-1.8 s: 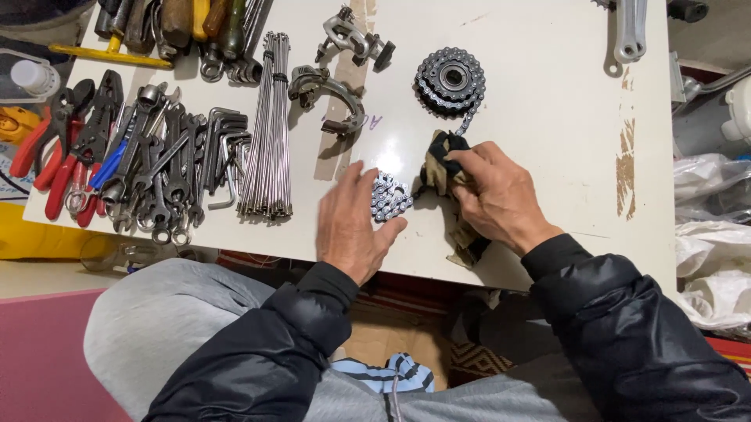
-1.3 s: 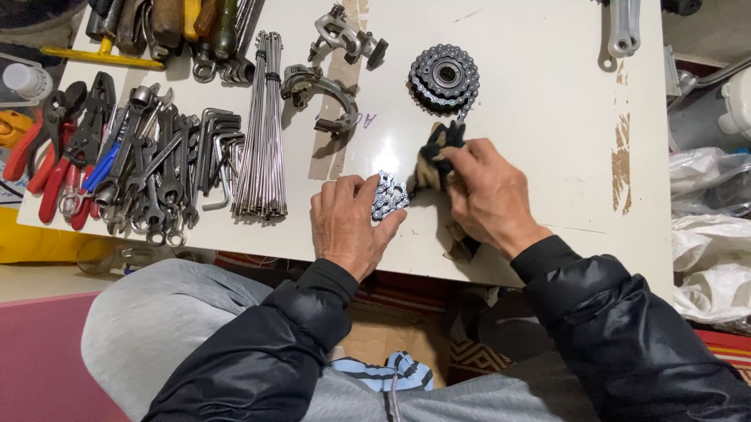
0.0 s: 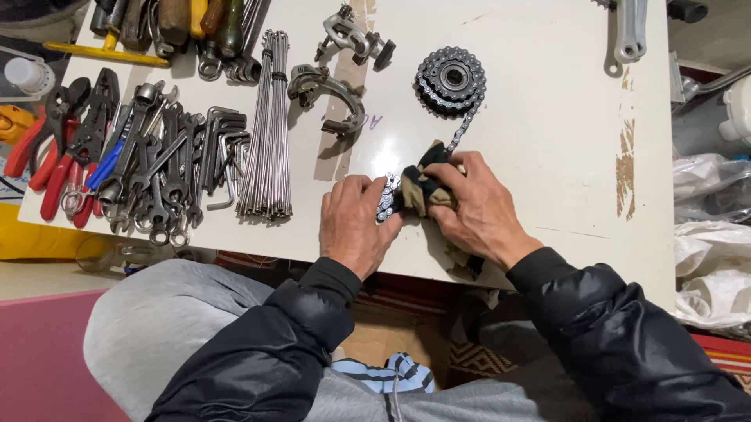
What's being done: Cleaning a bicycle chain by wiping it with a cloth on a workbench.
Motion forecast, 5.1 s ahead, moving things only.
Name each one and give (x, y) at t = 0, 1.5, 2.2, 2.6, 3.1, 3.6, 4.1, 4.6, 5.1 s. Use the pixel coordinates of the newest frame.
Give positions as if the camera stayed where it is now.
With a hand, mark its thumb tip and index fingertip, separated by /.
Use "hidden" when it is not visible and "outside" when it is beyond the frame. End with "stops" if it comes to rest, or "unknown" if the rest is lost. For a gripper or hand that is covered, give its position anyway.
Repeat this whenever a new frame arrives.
black and tan camouflage cloth: (422, 188) (425, 175) (431, 166) (423, 174) (466, 141) (452, 140) (418, 160) (407, 195) (454, 157)
silver bicycle chain: (387, 200) (389, 200) (395, 200) (389, 199) (403, 199) (402, 199) (400, 200) (392, 180) (401, 199)
right hand: (437, 208)/(428, 172) (447, 200)/(431, 161) (448, 184)/(442, 153) (440, 196)/(433, 161) (479, 159)/(476, 127) (472, 151)/(463, 126) (434, 175)/(437, 154) (419, 217)/(409, 185) (477, 170)/(465, 132)

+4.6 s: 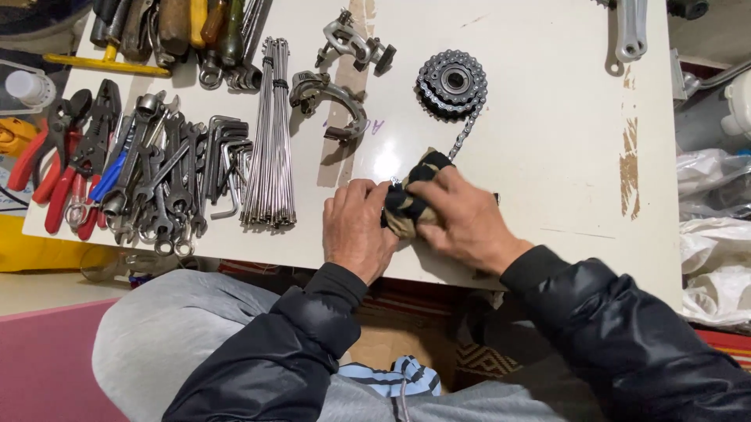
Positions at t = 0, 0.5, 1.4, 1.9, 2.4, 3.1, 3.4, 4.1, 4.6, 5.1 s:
black and tan camouflage cloth: (410, 202) (456, 162) (440, 170) (511, 145) (552, 158) stops
silver bicycle chain: (394, 185) (403, 204) (400, 205) (406, 206) (405, 205) (409, 203) (410, 202) (415, 209) (417, 211) (406, 204)
left hand: (399, 218)/(387, 186) (406, 221)/(385, 187) (406, 221)/(385, 188) (409, 220)/(384, 186) (409, 219)/(384, 186) (408, 213)/(384, 186) (411, 214)/(384, 186) (423, 220)/(389, 187) (432, 221)/(392, 189) (415, 214)/(381, 183)
right hand: (422, 222)/(411, 190) (479, 173)/(466, 135) (460, 178)/(434, 158) (529, 166)/(517, 120) (452, 167)/(473, 173) (448, 214)/(451, 203) (446, 210)/(460, 210) (469, 185)/(455, 167) (457, 187)/(457, 189) (449, 204)/(453, 208)

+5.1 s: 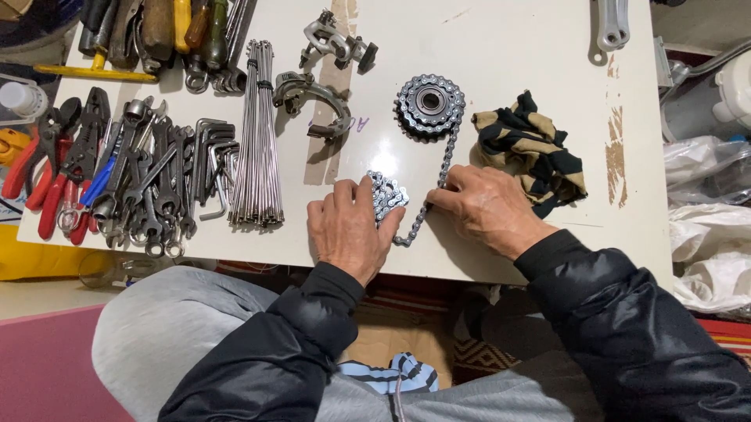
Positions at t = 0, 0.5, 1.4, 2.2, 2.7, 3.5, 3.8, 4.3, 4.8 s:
black and tan camouflage cloth: (530, 150) (507, 142) (449, 177) (464, 173) (439, 186) (444, 173) (401, 200) (392, 207) (434, 181)
silver bicycle chain: (393, 199) (366, 204) (367, 201) (370, 203) (369, 203) (368, 203) (362, 202) (360, 202) (367, 205)
left hand: (402, 209)/(367, 179) (380, 208)/(335, 180) (373, 213)/(337, 178) (375, 214)/(342, 175) (375, 215)/(341, 175) (372, 218)/(341, 175) (370, 219)/(341, 174) (361, 220)/(339, 174) (371, 220)/(340, 173)
right hand: (435, 198)/(440, 201) (504, 169)/(520, 121) (458, 193)/(454, 174) (477, 187)/(465, 173) (465, 211)/(437, 184) (459, 205)/(444, 176) (414, 237)/(397, 207) (410, 246)/(387, 214) (453, 199)/(440, 170)

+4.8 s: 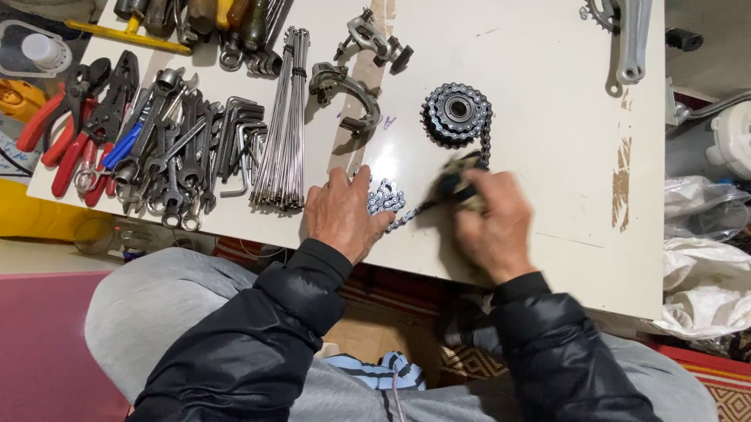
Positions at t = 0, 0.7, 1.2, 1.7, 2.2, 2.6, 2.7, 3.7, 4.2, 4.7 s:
black and tan camouflage cloth: (458, 185) (446, 196) (458, 190) (468, 183) (446, 194) (420, 203) (438, 196) (433, 200) (434, 199) (448, 194)
left hand: (389, 216)/(364, 168) (389, 217)/(364, 169) (390, 217)/(364, 169) (389, 216)/(364, 169) (389, 217)/(364, 169) (387, 217)/(365, 168) (390, 217)/(366, 168) (402, 220)/(402, 184) (395, 219)/(396, 185) (409, 222)/(396, 188)
right hand: (471, 206)/(462, 176) (447, 214)/(459, 168) (460, 200)/(461, 184) (470, 194)/(474, 178) (467, 217)/(454, 181) (432, 240)/(415, 204) (451, 224)/(441, 189) (444, 234)/(421, 199) (442, 236)/(420, 206) (428, 213)/(445, 184)

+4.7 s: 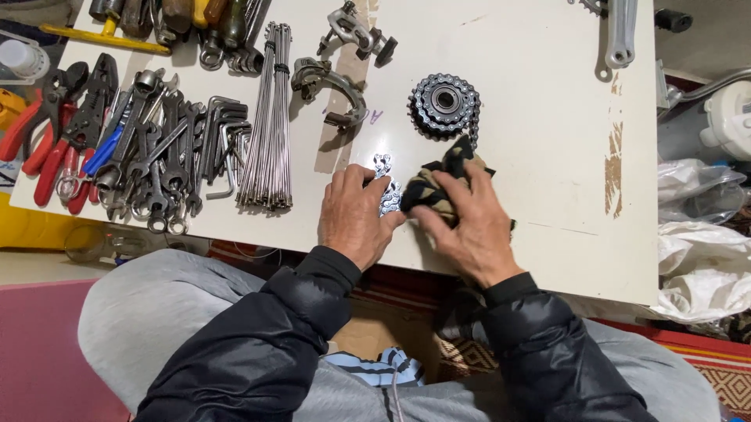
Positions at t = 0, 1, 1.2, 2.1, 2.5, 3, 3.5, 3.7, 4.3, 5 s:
black and tan camouflage cloth: (437, 188) (468, 159) (455, 171) (451, 171) (434, 177) (438, 179) (461, 171) (437, 179) (426, 176) (437, 187)
right hand: (417, 207)/(434, 177) (470, 178)/(468, 164) (452, 186)/(452, 170) (454, 177)/(458, 163) (433, 189)/(437, 174) (439, 187)/(444, 168) (462, 177)/(471, 158) (437, 187)/(448, 162) (422, 195)/(423, 174) (436, 200)/(437, 180)

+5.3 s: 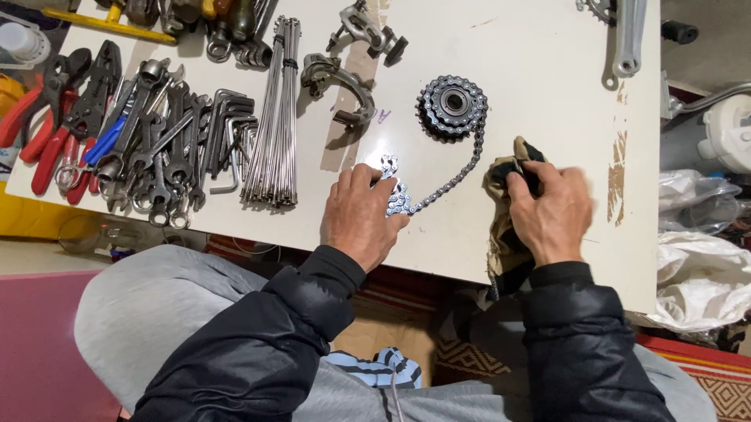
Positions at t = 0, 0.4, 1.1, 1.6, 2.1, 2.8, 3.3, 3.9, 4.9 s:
black and tan camouflage cloth: (512, 188) (514, 208) (514, 208) (514, 208) (514, 208) (428, 190) (458, 169) (469, 159) (475, 170)
black freewheel sprocket cluster: (453, 104) (450, 107) (516, 92) (526, 78) (544, 71) stops
right hand: (513, 178)/(527, 168) (450, 142)/(467, 81) (503, 51)/(558, 71) (506, 87)/(538, 47) (509, 196)/(523, 122) (419, 218)/(420, 183) (451, 190)/(447, 159) (476, 184)/(466, 163) (482, 180)/(483, 153)

